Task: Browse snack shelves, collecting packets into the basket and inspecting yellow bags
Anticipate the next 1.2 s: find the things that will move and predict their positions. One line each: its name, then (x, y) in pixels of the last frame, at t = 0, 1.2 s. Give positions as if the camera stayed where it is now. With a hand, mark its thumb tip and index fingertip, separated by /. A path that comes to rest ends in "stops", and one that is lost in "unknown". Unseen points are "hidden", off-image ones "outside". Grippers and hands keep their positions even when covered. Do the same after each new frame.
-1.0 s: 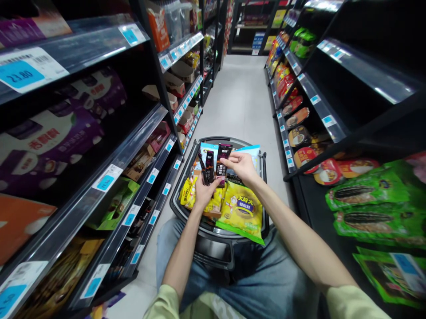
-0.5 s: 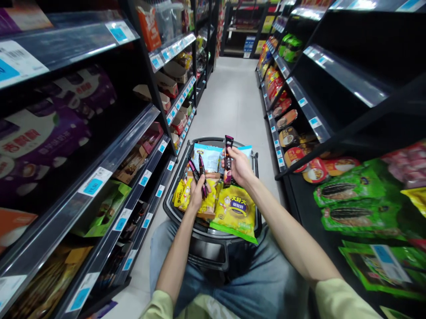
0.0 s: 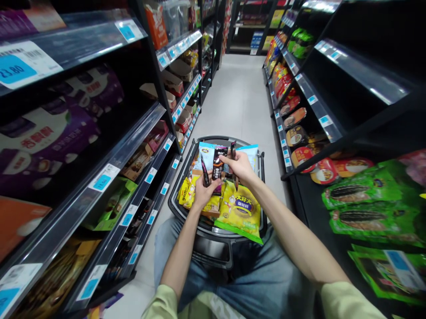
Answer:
bunch of black and purple stick sachets: (206, 174) (216, 171)
right hand: (217, 156)/(225, 161) (226, 148)/(230, 155)

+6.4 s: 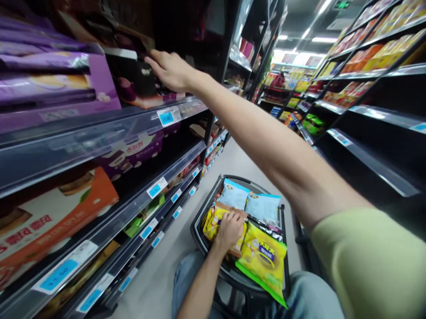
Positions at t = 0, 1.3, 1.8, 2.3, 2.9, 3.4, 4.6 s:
black and purple stick sachet: (268, 229) (268, 199) (254, 207) (256, 202) (254, 200) (237, 199) (255, 192)
left hand: (241, 224)/(242, 222) (244, 215)/(245, 209) (254, 222)/(245, 208) (252, 220)/(245, 211) (248, 214)/(241, 208) (221, 195)/(218, 195) (249, 210)/(242, 206)
right hand: (145, 51)/(151, 65) (262, 192)/(262, 193) (253, 190)/(250, 192) (269, 187)/(258, 191) (270, 184)/(259, 188) (247, 204)/(247, 201) (251, 192)/(248, 190)

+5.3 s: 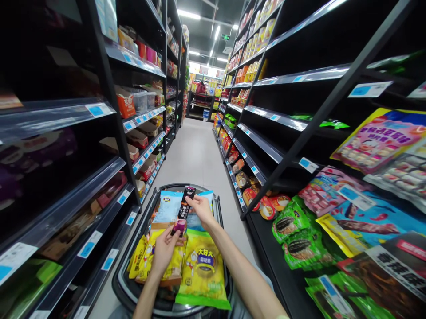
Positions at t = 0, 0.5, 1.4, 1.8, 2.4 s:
left hand: (182, 230)/(180, 226) (180, 233)/(177, 226) (175, 230)/(170, 225) (175, 232)/(174, 230) (173, 234)/(173, 232)
right hand: (186, 197)/(184, 199) (187, 199)/(188, 197) (184, 200)/(187, 198) (185, 200)/(193, 198) (170, 228)/(178, 218)

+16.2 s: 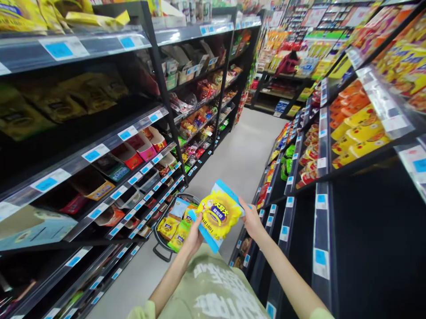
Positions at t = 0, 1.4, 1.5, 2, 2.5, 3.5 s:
yellow snack bag with light blue edges and back: (218, 214) (248, 200) (248, 199) (251, 197) (247, 196) (262, 204)
left hand: (202, 213)/(206, 209) (226, 191)/(226, 191) (226, 190)/(227, 190) (246, 203)/(241, 195) (243, 202)/(237, 192) (261, 233)/(273, 235)
right hand: (238, 199)/(236, 208) (269, 185)/(264, 195) (269, 185)/(264, 195) (272, 184)/(267, 191) (265, 187)/(273, 194) unknown

